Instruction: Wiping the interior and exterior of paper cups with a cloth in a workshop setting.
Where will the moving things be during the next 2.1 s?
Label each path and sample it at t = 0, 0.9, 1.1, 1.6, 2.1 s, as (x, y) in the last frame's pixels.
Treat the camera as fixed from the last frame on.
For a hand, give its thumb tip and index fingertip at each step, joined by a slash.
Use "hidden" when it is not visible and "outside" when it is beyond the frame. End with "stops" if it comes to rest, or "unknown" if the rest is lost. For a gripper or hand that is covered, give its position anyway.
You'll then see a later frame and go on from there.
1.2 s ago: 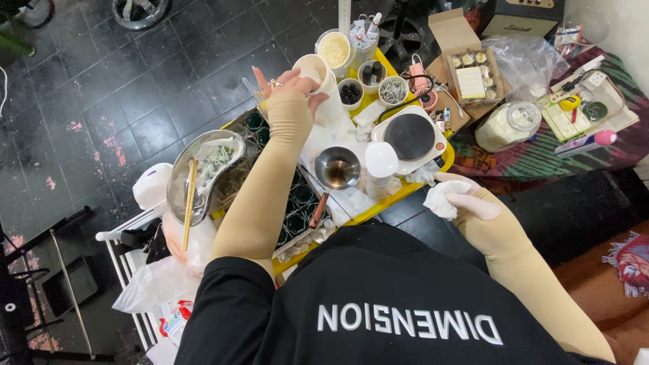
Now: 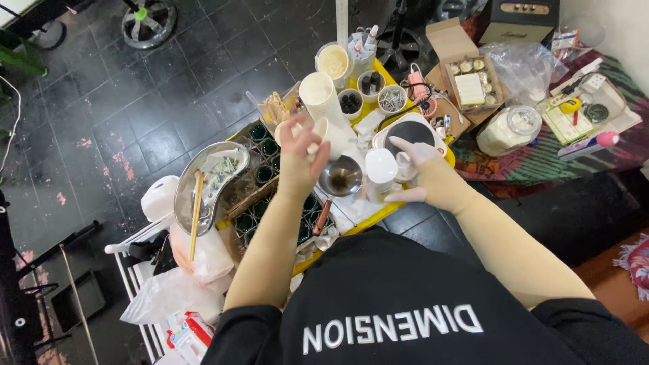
white paper cup: (323, 135) (360, 145) (365, 143) (355, 139) (351, 171)
crumpled white cloth: (405, 166) (390, 166) (394, 165) (417, 162) (444, 158)
left hand: (327, 143)/(319, 144) (366, 162)/(363, 125) (368, 161)/(367, 124) (372, 153)/(348, 112) (363, 195)/(335, 148)
right hand: (388, 201)/(391, 137) (366, 206)/(367, 169) (369, 205)/(372, 170) (373, 198)/(371, 153) (454, 169)/(450, 143)

